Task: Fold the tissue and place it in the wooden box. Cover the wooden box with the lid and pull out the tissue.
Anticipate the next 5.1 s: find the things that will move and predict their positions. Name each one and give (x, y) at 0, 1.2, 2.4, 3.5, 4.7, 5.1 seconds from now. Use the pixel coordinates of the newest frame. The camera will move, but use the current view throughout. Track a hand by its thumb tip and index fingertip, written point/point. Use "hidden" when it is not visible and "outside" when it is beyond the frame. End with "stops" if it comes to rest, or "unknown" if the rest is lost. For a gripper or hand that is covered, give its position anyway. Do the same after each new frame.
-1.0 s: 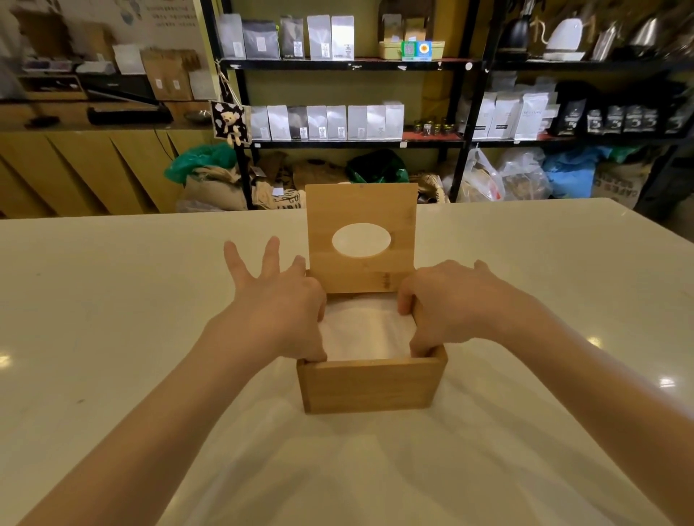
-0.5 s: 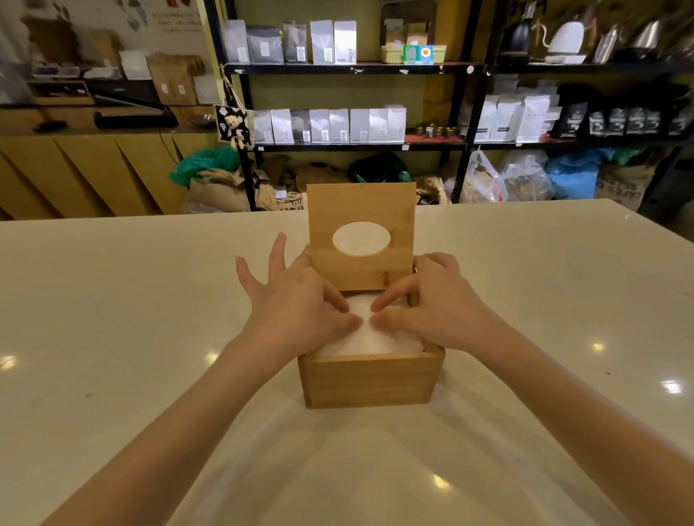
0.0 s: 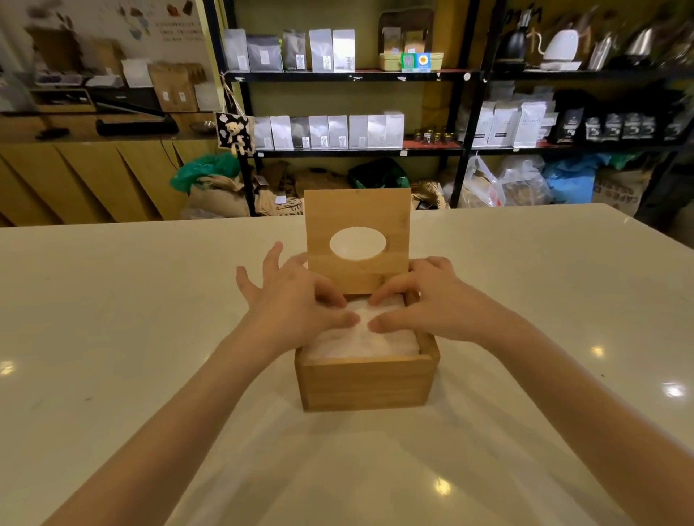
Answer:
wooden lid with oval hole: (358, 242) (366, 265) (367, 347) stops
white tissue: (362, 332) (369, 355) (369, 355) hidden (362, 340) (361, 316)
left hand: (361, 313)/(348, 309) (365, 283)/(340, 196) (359, 444)/(346, 366) (372, 376)/(354, 280) (374, 384)/(344, 275) (380, 357)/(370, 288)
right hand: (365, 325)/(361, 302) (390, 269)/(395, 190) (427, 407)/(402, 347) (339, 337)/(334, 338) (349, 312)/(343, 317) (363, 275)/(357, 285)

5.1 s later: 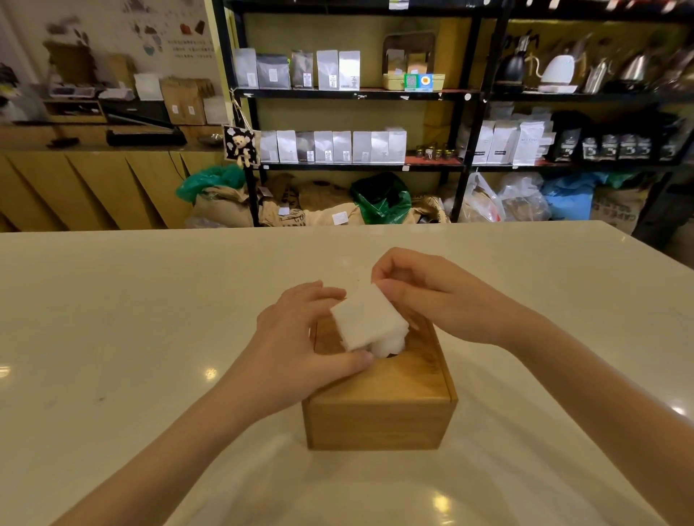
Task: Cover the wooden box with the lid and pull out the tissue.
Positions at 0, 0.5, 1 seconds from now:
white tissue: (371, 320) (361, 303) (377, 296)
left hand: (388, 360)/(378, 295) (357, 260)/(369, 255) (348, 251)/(353, 265)
right hand: (371, 283)/(366, 292) (358, 334)/(392, 312) (411, 268)/(399, 283)

